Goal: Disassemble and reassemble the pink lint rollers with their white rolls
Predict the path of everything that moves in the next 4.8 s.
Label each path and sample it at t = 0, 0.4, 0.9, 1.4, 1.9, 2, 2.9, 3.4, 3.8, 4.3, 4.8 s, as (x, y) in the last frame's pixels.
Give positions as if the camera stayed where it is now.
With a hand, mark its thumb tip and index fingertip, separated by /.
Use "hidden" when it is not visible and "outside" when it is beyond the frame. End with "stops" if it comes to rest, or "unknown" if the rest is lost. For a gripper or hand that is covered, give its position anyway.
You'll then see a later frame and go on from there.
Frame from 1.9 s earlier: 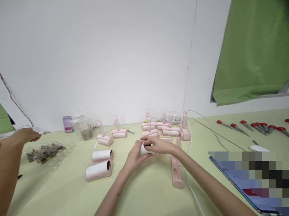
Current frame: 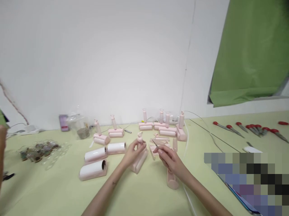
thin metal pry tool: (156, 145) (154, 156) (158, 165) (157, 165) (157, 153) (157, 151) (157, 133) (158, 149) (165, 135) (151, 141) (147, 153)
pink lint roller frame: (140, 160) (132, 152) (132, 165) (133, 161) (136, 169) (136, 168) (139, 146) (137, 162) (143, 166) (138, 154) (138, 150)
white lint roll: hidden hidden hidden hidden hidden hidden hidden (131, 162) (137, 165) (132, 158) (133, 157)
pink handle cap with loop: (140, 138) (147, 153) (163, 166) (162, 161) (157, 138) (158, 138) hidden hidden hidden hidden hidden
clear pink handle tube: (140, 147) (141, 155) (152, 167) (146, 168) (132, 153) (132, 154) (150, 137) (143, 155) (159, 139) hidden hidden
left hand: (146, 147)/(145, 146) (143, 156)/(143, 159) (151, 170)/(151, 171) (149, 170)/(144, 171) (142, 167)/(134, 151) (140, 176)/(133, 156) (139, 165)/(126, 147) (140, 161)/(141, 161) (140, 165)/(144, 165) (138, 161)/(135, 154) (134, 161)/(133, 152)
right hand: (161, 150)/(156, 153) (156, 158)/(153, 163) (153, 167)/(165, 172) (151, 164)/(164, 168) (159, 145)/(161, 139) (159, 143)/(162, 139) (150, 136)/(150, 135) (148, 150)/(146, 154) (159, 138)/(160, 138) (154, 145)/(151, 149) (147, 154)/(144, 151)

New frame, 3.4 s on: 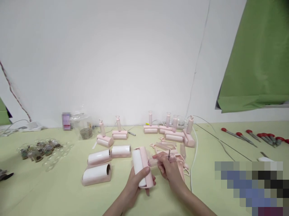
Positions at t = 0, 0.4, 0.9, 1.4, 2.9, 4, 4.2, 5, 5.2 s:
thin metal pry tool: (169, 155) (174, 139) (159, 146) (156, 158) (165, 143) (151, 158) (151, 159) (152, 160) (153, 162)
pink lint roller frame: (146, 168) (152, 172) (145, 159) (146, 154) (162, 169) (170, 183) stops
white lint roll: (138, 167) (145, 171) (137, 164) (141, 162) (152, 156) (135, 158) stops
clear pink handle tube: (154, 161) (168, 144) hidden hidden hidden hidden hidden hidden hidden
left hand: (148, 167)/(149, 166) (149, 171)/(152, 171) (146, 166)/(142, 158) (141, 166)/(139, 156) (156, 160)/(146, 157) (137, 162)/(133, 152) (137, 163)/(134, 153) (136, 164)/(134, 154) (135, 165)/(134, 155)
right hand: (157, 155)/(155, 160) (167, 143)/(167, 142) (163, 150)/(159, 154) (156, 159)/(152, 156) (166, 148)/(166, 154) (154, 161)/(150, 165) (155, 161)/(150, 166) (155, 162)/(157, 175) (155, 161)/(157, 174)

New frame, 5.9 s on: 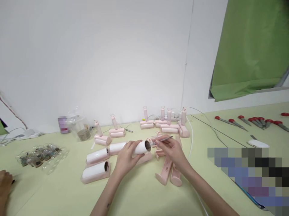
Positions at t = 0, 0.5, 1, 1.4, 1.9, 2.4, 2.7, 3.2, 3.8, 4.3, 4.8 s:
thin metal pry tool: (164, 139) (157, 140) (151, 126) (149, 120) (147, 114) (148, 120) (149, 126) (152, 140) (160, 156) (157, 145) (155, 139)
white lint roll: (142, 148) (144, 145) (154, 147) (160, 143) (156, 141) stops
translucent pink roller cover: (144, 158) (144, 158) (144, 156) (140, 159) (131, 155) (120, 159) stops
pink lint roller frame: (147, 125) (147, 125) (147, 125) (147, 125) (147, 125) (137, 127) (143, 175) (140, 187) (136, 197) (147, 195) (143, 190)
pink handle cap with loop: (145, 108) (145, 108) (145, 108) (145, 108) (145, 108) (145, 112) (140, 139) (143, 142) (156, 160) (158, 147) (169, 141)
clear pink handle tube: (146, 115) (146, 115) (146, 115) (146, 115) (146, 115) (141, 119) (140, 149) (140, 155) (151, 168) (151, 161) (146, 158)
left hand: (143, 153)/(142, 141) (144, 150)/(142, 138) (150, 162)/(144, 145) (135, 164)/(136, 152) (127, 162)/(129, 149) (131, 145)/(125, 136) (145, 154)/(144, 154) (143, 161)/(140, 164) (148, 177)/(144, 178) (150, 167)/(147, 172) (148, 166)/(143, 170)
right hand: (158, 141)/(157, 142) (167, 133)/(163, 140) (157, 143)/(157, 138) (159, 143)/(157, 138) (144, 114)/(146, 113) (141, 116)/(141, 115) (143, 145)/(141, 141) (155, 144)/(153, 146) (153, 154)/(162, 160) (152, 145)/(157, 151) (163, 136)/(162, 143)

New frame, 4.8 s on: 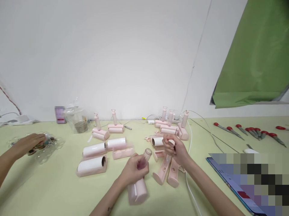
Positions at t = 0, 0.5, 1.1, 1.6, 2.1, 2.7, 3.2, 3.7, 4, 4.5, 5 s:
thin metal pry tool: (155, 139) (153, 135) (119, 148) (133, 152) (152, 157) (151, 155) (169, 147) (162, 155) (171, 136) (151, 137) (149, 149)
white lint roll: (158, 142) (155, 142) (118, 152) stops
pink lint roller frame: (139, 189) (145, 180) (146, 183) (152, 176) (145, 171) (138, 162) (134, 147) (139, 163) (139, 150) (136, 141) (137, 142)
white lint roll: hidden hidden hidden hidden hidden (139, 171) (131, 145) (132, 162) (132, 151) (131, 147) (132, 148)
translucent pink roller cover: hidden hidden hidden hidden (146, 181) (145, 174) (144, 167) stops
pink handle cap with loop: (172, 143) (160, 138) (122, 145) (152, 139) hidden hidden hidden hidden hidden hidden hidden
clear pink handle tube: (145, 158) (142, 154) (142, 157) (145, 156) (141, 161) (145, 152) (153, 144) (156, 157) (167, 134) hidden hidden
left hand: (146, 165)/(141, 169) (145, 157)/(141, 165) (145, 160)/(139, 167) (145, 167)/(145, 156) (144, 176)/(139, 155) (140, 168)/(125, 144) (128, 140)/(140, 148) (141, 156)/(141, 163) (139, 143)/(138, 145) (139, 146)/(133, 142) (138, 148)/(135, 139)
right hand: (165, 137)/(163, 144) (159, 142)/(158, 140) (121, 151)/(125, 148) (154, 148)/(157, 142) (145, 161)/(144, 149) (144, 155)/(145, 154) (159, 146)/(153, 140) (159, 143)/(162, 149) (166, 137)/(165, 133) (158, 141)/(153, 139) (150, 150)/(147, 151)

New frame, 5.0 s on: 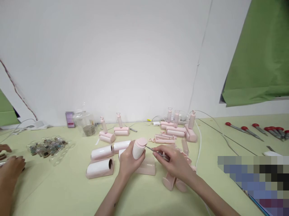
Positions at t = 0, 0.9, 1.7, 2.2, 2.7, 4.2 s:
thin metal pry tool: (154, 151) (168, 131) (169, 136) (172, 140) (150, 159) (163, 140)
pink lint roller frame: (142, 145) (165, 137) (168, 141) (168, 146) (163, 147) (163, 147)
white lint roll: (138, 150) (161, 133) (164, 138) (159, 135) (132, 157) (133, 156)
left hand: (143, 150)/(140, 142) (165, 137)/(159, 134) (166, 142)/(162, 137) (162, 138)/(157, 133) (136, 160)/(134, 147) (137, 158)/(134, 147)
right hand: (155, 153)/(152, 153) (170, 136)/(166, 128) (170, 138)/(165, 136) (173, 142)/(173, 142) (153, 161)/(150, 166) (166, 144)/(163, 146)

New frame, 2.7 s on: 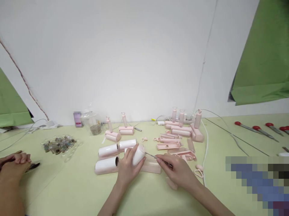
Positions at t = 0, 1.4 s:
thin metal pry tool: (155, 157) (168, 139)
right hand: (159, 160)/(155, 164) (172, 143)/(168, 145)

